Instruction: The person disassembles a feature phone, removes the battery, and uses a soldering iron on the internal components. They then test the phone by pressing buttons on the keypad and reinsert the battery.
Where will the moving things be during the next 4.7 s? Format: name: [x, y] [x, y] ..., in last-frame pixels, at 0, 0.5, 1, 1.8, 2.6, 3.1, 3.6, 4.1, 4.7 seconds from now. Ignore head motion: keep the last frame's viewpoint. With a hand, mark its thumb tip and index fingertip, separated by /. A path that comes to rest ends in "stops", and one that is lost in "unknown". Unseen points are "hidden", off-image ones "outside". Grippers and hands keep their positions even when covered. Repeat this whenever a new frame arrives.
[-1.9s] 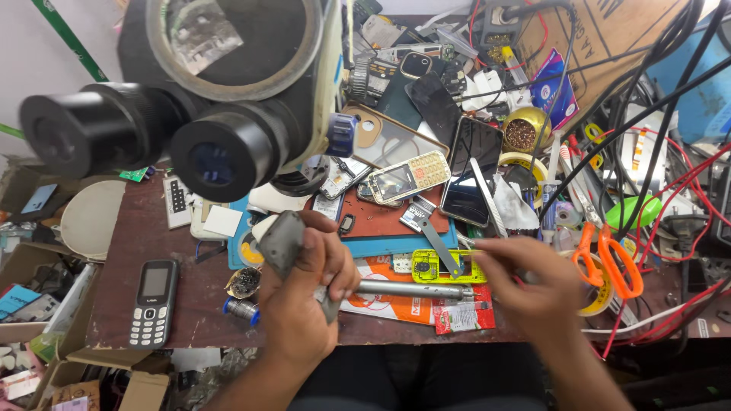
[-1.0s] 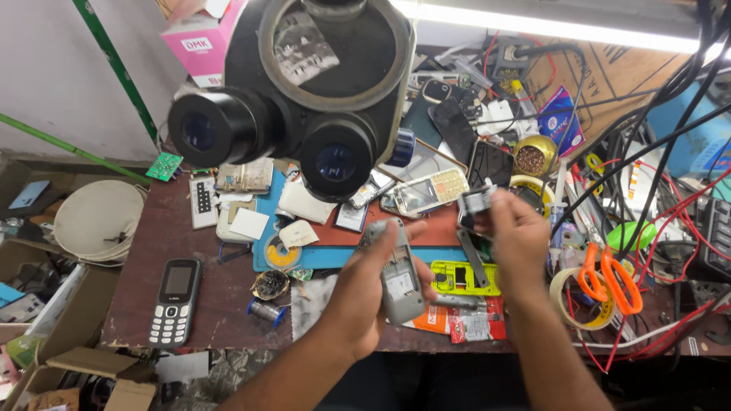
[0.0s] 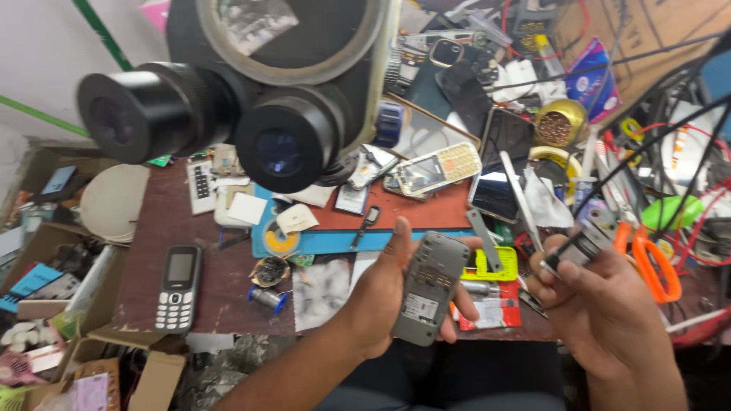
grey and black feature phone: [429, 288] [434, 295] [433, 294] [445, 295] [459, 289] [461, 300] [432, 298] [440, 307] [327, 271]
black and white phone battery: [577, 249] [527, 275] [513, 276] [569, 262] [507, 297] [506, 312] [448, 307] [454, 301] [330, 271]
left hand: [393, 217]/[479, 242] [403, 228]/[484, 258] [403, 230]/[477, 260] [448, 255]/[462, 236] [439, 294]/[447, 223] [473, 313]/[466, 252] [435, 243]/[450, 227] [450, 262]/[471, 253] [310, 228]/[314, 191]
right hand: [563, 259]/[567, 242] [551, 299]/[532, 251] [524, 282]/[510, 228] [587, 268]/[590, 232] [481, 307]/[481, 294] [479, 324]/[476, 307] [454, 337]/[449, 319] [471, 312]/[471, 265] [434, 204]/[444, 204]

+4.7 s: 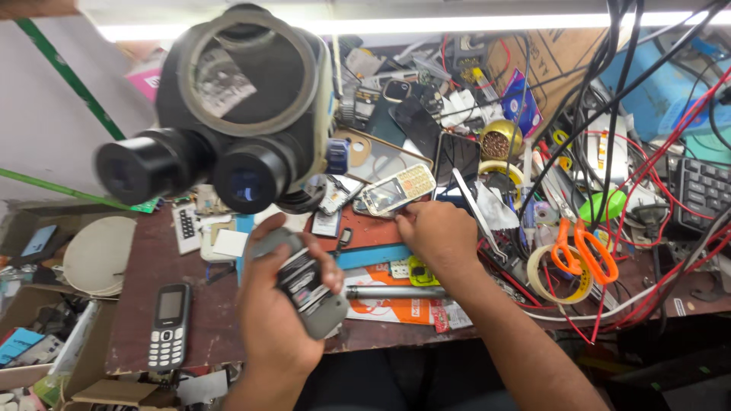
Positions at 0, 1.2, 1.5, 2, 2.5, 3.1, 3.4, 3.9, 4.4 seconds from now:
grey and black feature phone: [300, 283] [386, 281] [392, 290] [399, 311] [394, 305] [407, 294] [413, 294] [406, 304] [413, 295]
black and white phone battery: [303, 282] [396, 289] [401, 304] [400, 307] [397, 306] [408, 310] [414, 313] [406, 316] [419, 312]
left hand: [282, 246]/[284, 215] [419, 285]/[396, 250] [411, 273]/[406, 252] [381, 260]/[400, 256] [382, 267]/[396, 244] [404, 291]/[414, 236] [410, 305]/[421, 244] [398, 290]/[415, 240] [409, 308]/[416, 240]
right hand: [400, 220]/[411, 219] [436, 305]/[429, 288] [452, 273]/[451, 268] [409, 298]/[410, 287] [408, 302]/[410, 291] [433, 292]/[432, 281] [437, 302]/[435, 289] [426, 307]/[429, 291] [440, 310]/[435, 299]

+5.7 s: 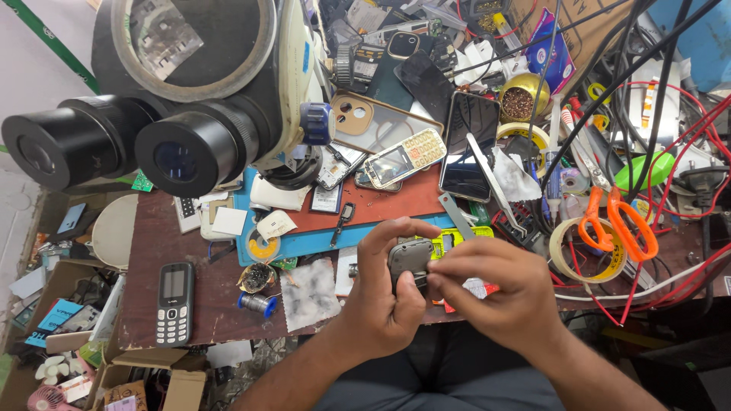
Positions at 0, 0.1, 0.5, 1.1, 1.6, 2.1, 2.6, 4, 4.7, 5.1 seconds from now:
grey and black feature phone: [409, 269] [408, 270] [417, 273] [404, 268] [413, 268] [415, 263] [424, 262] [318, 254] [306, 245] [331, 223]
black and white phone battery: [419, 283] [419, 284] [424, 289] [414, 287] [418, 280] [422, 276] [433, 280] [328, 270] [316, 263] hidden
silver pen-shaped electric screwdriver: [357, 270] [357, 270] [357, 270] [357, 270] [357, 270] [357, 270] [357, 270] [357, 270] [387, 268] [480, 220]
left hand: [406, 278]/[402, 219] [406, 279]/[400, 221] [411, 289]/[412, 234] [398, 271]/[399, 219] [407, 269]/[412, 208] [416, 255]/[414, 213] [423, 268]/[423, 216] [333, 246]/[294, 196] [340, 230]/[312, 190] [354, 223]/[343, 193]
right hand: [438, 283]/[436, 263] [443, 279]/[438, 261] [438, 286]/[443, 269] [424, 283]/[411, 255] [434, 269]/[422, 250] [433, 257]/[425, 244] [440, 261]/[428, 248] outside [400, 279]/[404, 256] [484, 235]/[489, 193]

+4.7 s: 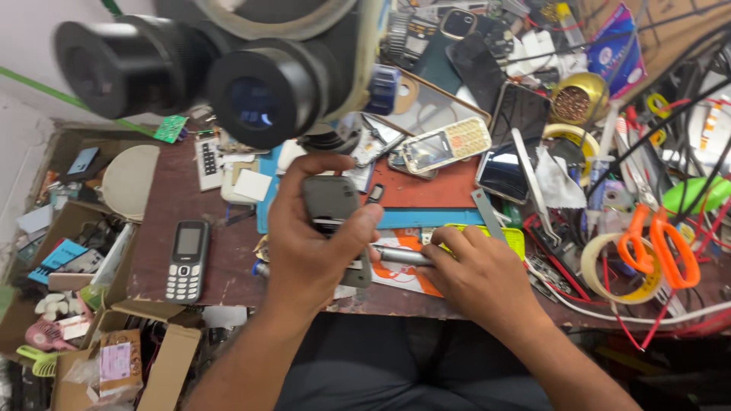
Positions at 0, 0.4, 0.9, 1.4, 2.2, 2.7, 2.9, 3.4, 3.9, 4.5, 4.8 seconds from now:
grey and black feature phone: [335, 223] [360, 203] [358, 195] [371, 209] [381, 207] [382, 205] [375, 200] [408, 230] [415, 237] [409, 236] [409, 235]
silver pen-shaped electric screwdriver: [411, 258] [525, 223] [496, 217] [559, 223] [588, 248] [606, 256] [611, 249] [556, 325] [552, 330] [555, 323] [552, 322]
left hand: [373, 212]/[349, 166] [384, 207]/[377, 174] [374, 200]/[376, 174] [419, 210]/[404, 186] [423, 221]/[426, 212] [425, 228]/[426, 207] [417, 218]/[421, 195] [439, 255]/[449, 236] [433, 262]/[452, 247] [431, 259]/[444, 244] [434, 259]/[443, 244]
right hand: [418, 271]/[426, 248] [516, 239]/[528, 196] [478, 218]/[509, 205] [558, 225]/[592, 214] [587, 253]/[618, 244] [578, 264]/[618, 252] [597, 259]/[639, 245] [549, 349]/[574, 297] [543, 349]/[607, 343] [534, 340]/[604, 335] [527, 336]/[602, 338]

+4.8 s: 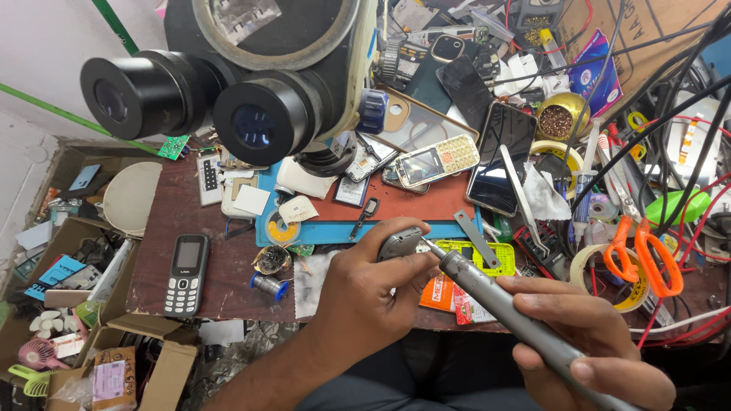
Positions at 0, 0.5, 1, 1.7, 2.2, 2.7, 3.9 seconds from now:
grey and black feature phone: [400, 250] [401, 250] [399, 256] [398, 259] [410, 265] [416, 269] [418, 229]
silver pen-shaped electric screwdriver: [525, 326] [544, 325] [627, 288] [615, 316] [613, 313] [613, 314] [546, 278]
left hand: [423, 273]/[432, 259] [434, 271]/[436, 257] [436, 275]/[443, 260] [453, 291]/[446, 268] [449, 291]/[452, 270] [449, 291]/[449, 274] [427, 239]/[411, 185]
right hand: [512, 346]/[580, 346] [520, 328]/[586, 330] [684, 321]/[704, 276] [667, 354]/[698, 304] [646, 340]/[690, 297] [602, 312]/[683, 274] [524, 283]/[590, 278]

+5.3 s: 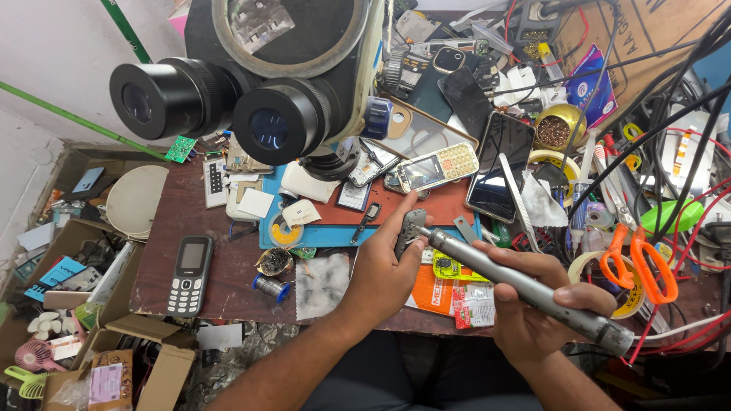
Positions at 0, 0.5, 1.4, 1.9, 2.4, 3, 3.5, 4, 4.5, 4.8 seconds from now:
silver pen-shaped electric screwdriver: [523, 287] [528, 278] [583, 231] stops
left hand: [421, 240]/[413, 192] [423, 241]/[413, 189] [422, 269]/[427, 187] [416, 260]/[428, 187] [415, 255]/[397, 169] [420, 261]/[407, 172] [420, 260]/[404, 173] [422, 262]/[413, 176] [422, 263]/[416, 178] [428, 262]/[409, 175]
right hand: [503, 287]/[556, 285] [513, 277]/[561, 276] [608, 229]/[624, 220] [605, 231]/[623, 221] [603, 230]/[620, 221] [599, 231]/[619, 220] [604, 229]/[620, 221] stops

